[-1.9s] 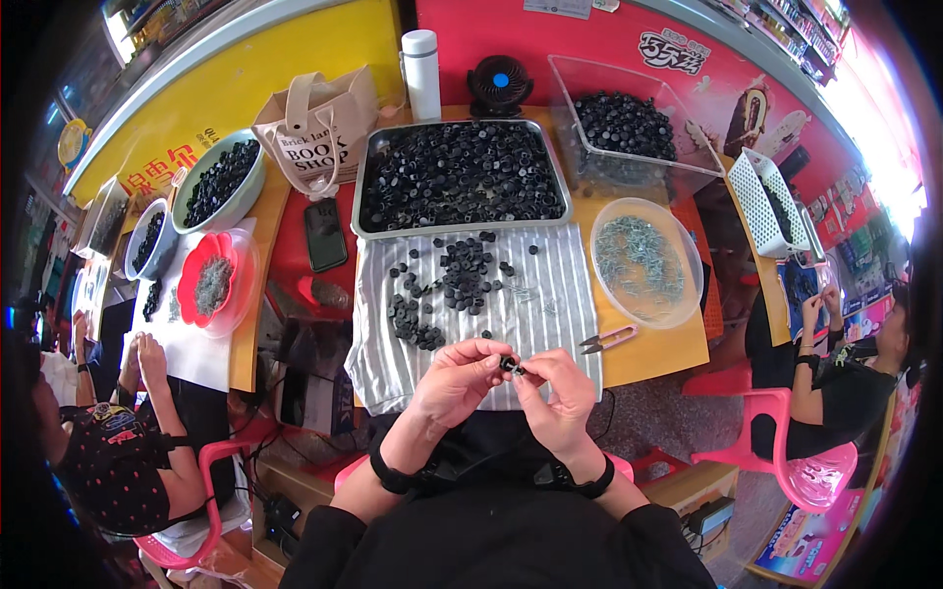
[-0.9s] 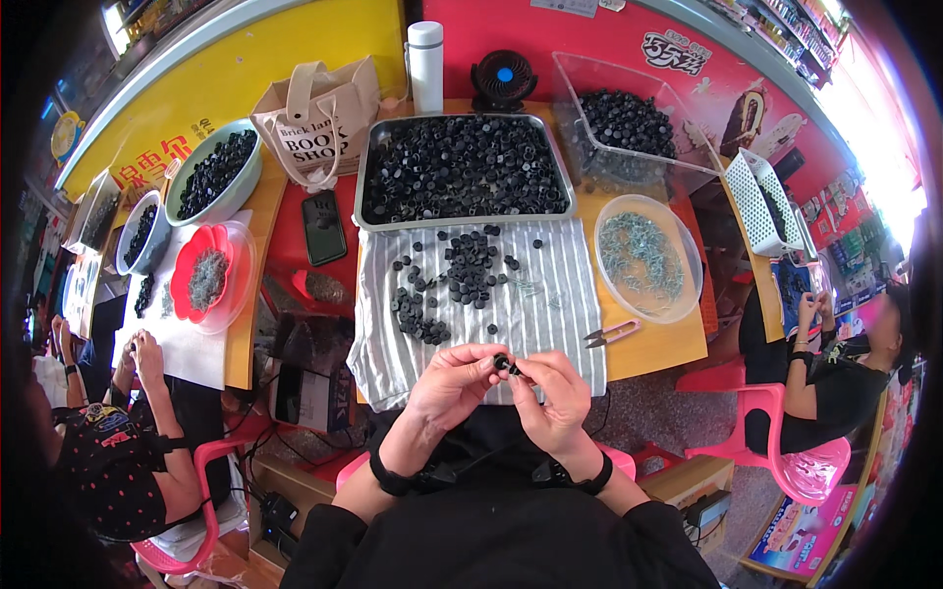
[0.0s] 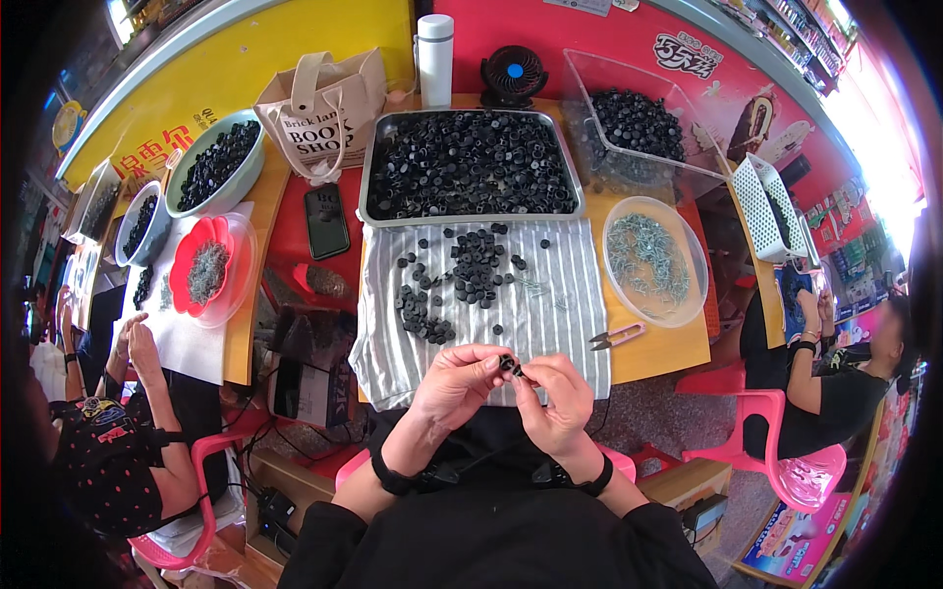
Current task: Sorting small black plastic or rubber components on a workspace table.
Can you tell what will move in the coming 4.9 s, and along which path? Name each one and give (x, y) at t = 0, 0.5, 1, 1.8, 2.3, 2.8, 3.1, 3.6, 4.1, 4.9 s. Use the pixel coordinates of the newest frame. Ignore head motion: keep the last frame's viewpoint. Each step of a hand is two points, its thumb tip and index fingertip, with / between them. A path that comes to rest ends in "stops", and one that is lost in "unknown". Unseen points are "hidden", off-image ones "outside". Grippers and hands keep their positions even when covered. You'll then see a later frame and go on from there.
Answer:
right hand: (521, 378)/(525, 370) (520, 375)/(521, 369) (517, 378)/(517, 372) (504, 379)/(516, 366) (503, 367)/(510, 355) (672, 161)/(684, 139) (547, 227)/(542, 215) (506, 211)/(501, 192) (513, 207)/(503, 195) (508, 199)/(504, 188)

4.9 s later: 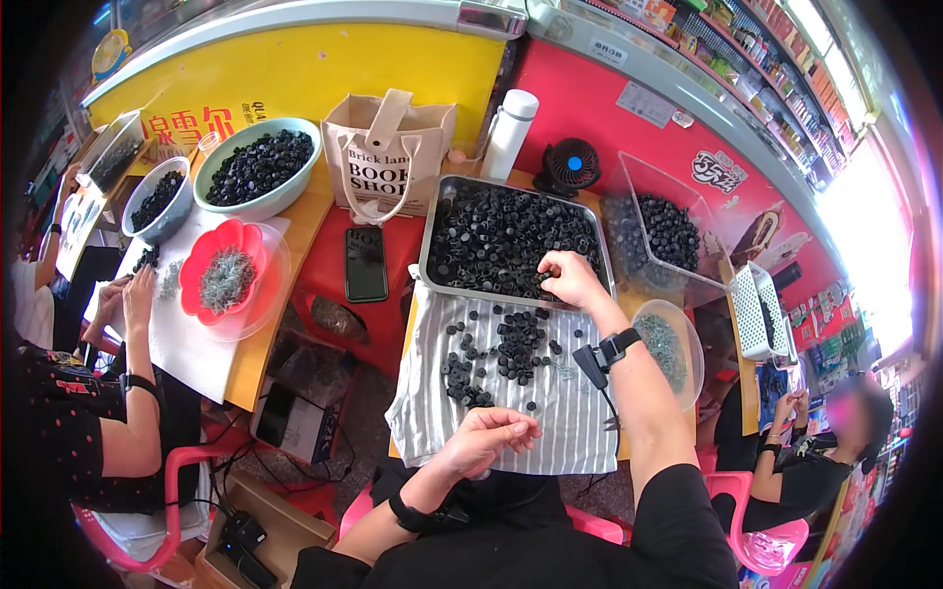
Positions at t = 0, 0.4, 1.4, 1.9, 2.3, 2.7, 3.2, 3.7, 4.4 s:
handful of black round caps: (547, 275) (545, 275) (532, 327) hidden hidden hidden hidden hidden hidden
handful of black round caps: hidden hidden hidden hidden (557, 240) (512, 345) hidden hidden hidden
right hand: (548, 283)/(546, 272) (543, 290)/(540, 279) (541, 321)/(540, 307) (541, 245)/(552, 225) (547, 243)/(554, 236) (506, 350)/(508, 337) (534, 347)/(533, 334) (551, 274)/(552, 256) (555, 289)/(558, 275)

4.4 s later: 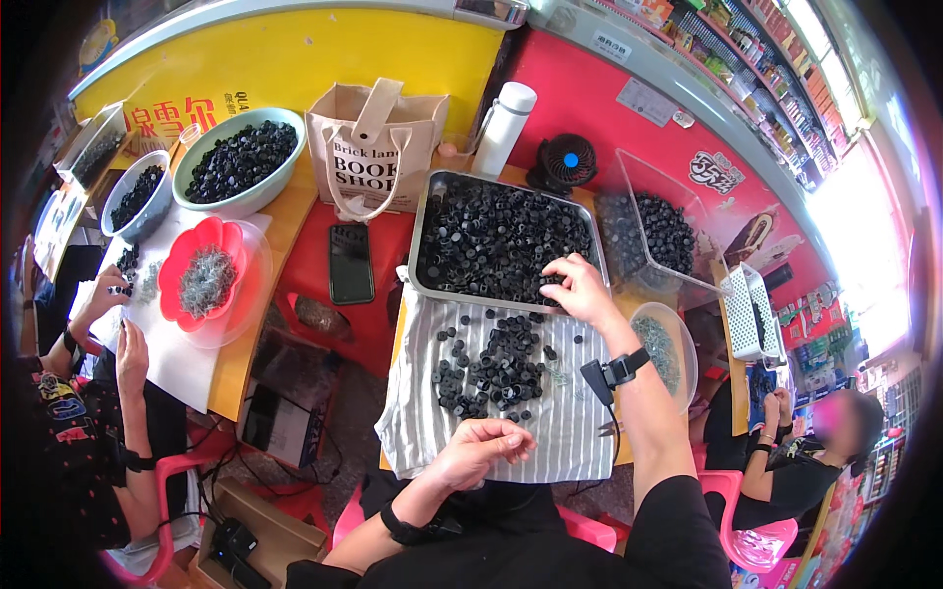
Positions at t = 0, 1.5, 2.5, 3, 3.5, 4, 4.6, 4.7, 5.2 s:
handful of black round caps: (551, 280) (526, 349) hidden hidden hidden hidden hidden hidden hidden
small black round cap: hidden hidden hidden (511, 399) (523, 448) (531, 446) (539, 458) stops
left hand: (514, 438)/(528, 438) (514, 436)/(528, 436) (514, 447)/(524, 449) (511, 443)/(522, 446) (514, 442)/(528, 433) (520, 447)/(530, 433) (530, 458)/(539, 447) stops
right hand: (547, 290)/(549, 276) (521, 354)/(520, 348) (515, 398)/(510, 378) (514, 410)/(510, 393) (521, 458)/(525, 437) (578, 395)/(580, 389) (575, 405)/(574, 402) (573, 407)/(573, 403) (540, 416)/(542, 405)

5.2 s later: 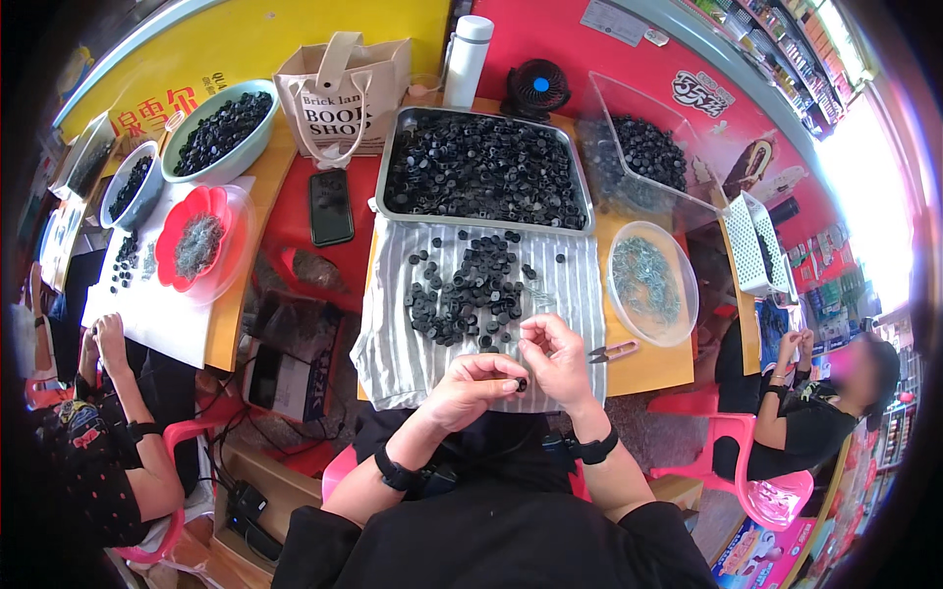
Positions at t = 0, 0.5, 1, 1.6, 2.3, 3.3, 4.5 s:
small black round cap: (522, 384) (522, 385) (520, 392) (510, 374) stops
small black plastic disc: hidden hidden (509, 340) (542, 346) (529, 370) (517, 376) hidden
left hand: (511, 384)/(522, 371) (509, 385)/(520, 372) (512, 396)/(521, 383) (499, 378)/(508, 364) (492, 373)/(503, 355) stops
right hand: (524, 342)/(525, 329) (520, 338)/(516, 322) (512, 349)/(514, 329) (539, 354)/(535, 339) (525, 380)/(528, 362) (517, 379)/(521, 367) (520, 379)/(523, 368)

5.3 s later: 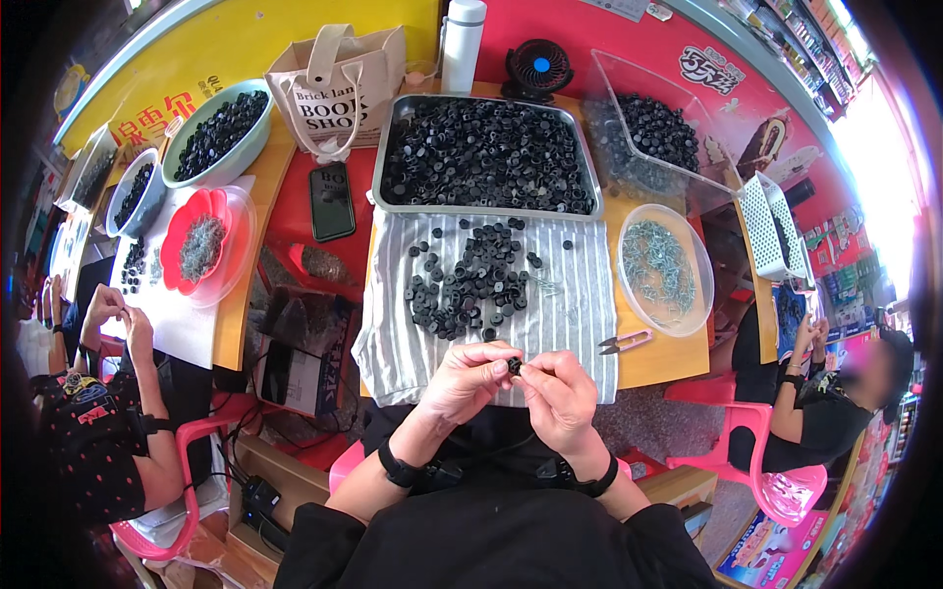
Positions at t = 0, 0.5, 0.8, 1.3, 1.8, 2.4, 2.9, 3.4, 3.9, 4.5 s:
small black round cap: hidden hidden hidden hidden hidden (523, 306) (524, 364) (515, 365) (515, 358) (515, 357)
left hand: (501, 368)/(514, 352) (503, 372)/(516, 361) (502, 371)/(515, 365) (498, 356)/(510, 355) (502, 362)/(513, 358) (511, 370)/(521, 371) (507, 363)/(523, 347) (504, 364)/(518, 348) stops
right hand: (524, 378)/(525, 371) (518, 381)/(523, 372) (514, 382)/(526, 371) (513, 366)/(521, 361) (638, 261)/(643, 247) (528, 318)/(522, 301) (528, 372)/(526, 359) (526, 378)/(526, 367) (575, 326)/(575, 321) (565, 326)/(564, 319)

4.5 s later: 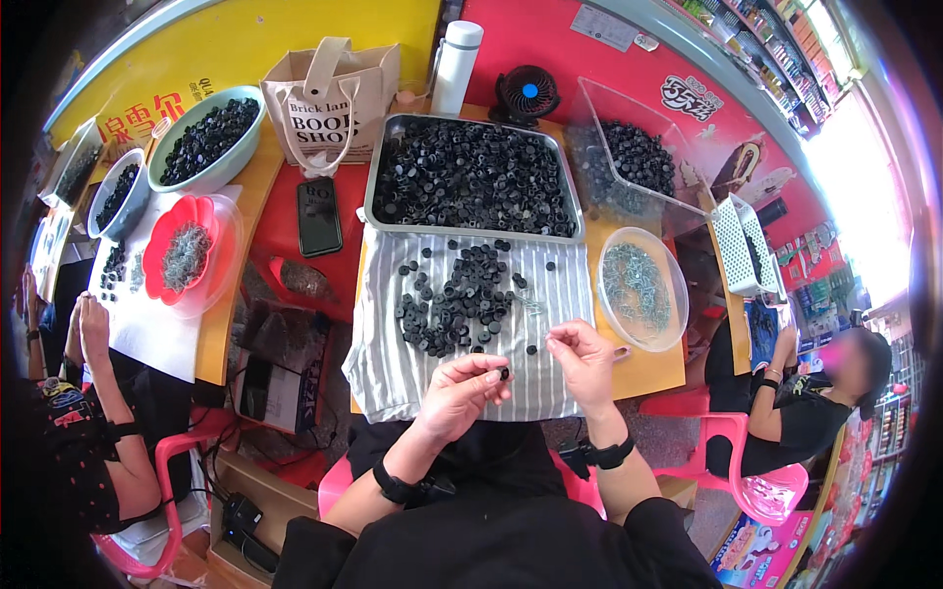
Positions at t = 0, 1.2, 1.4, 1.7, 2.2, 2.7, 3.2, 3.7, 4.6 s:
small black plastic disc: (530, 349) (529, 355) (526, 358) (529, 361) (510, 380) hidden hidden hidden hidden
right hand: (549, 342)/(549, 336) (530, 359)/(529, 350) (532, 367)/(529, 354) (531, 367)/(535, 356) (519, 386)/(520, 376) (512, 385)/(512, 375) (513, 384)/(516, 377) (510, 387)/(514, 381) (509, 388)/(510, 382)

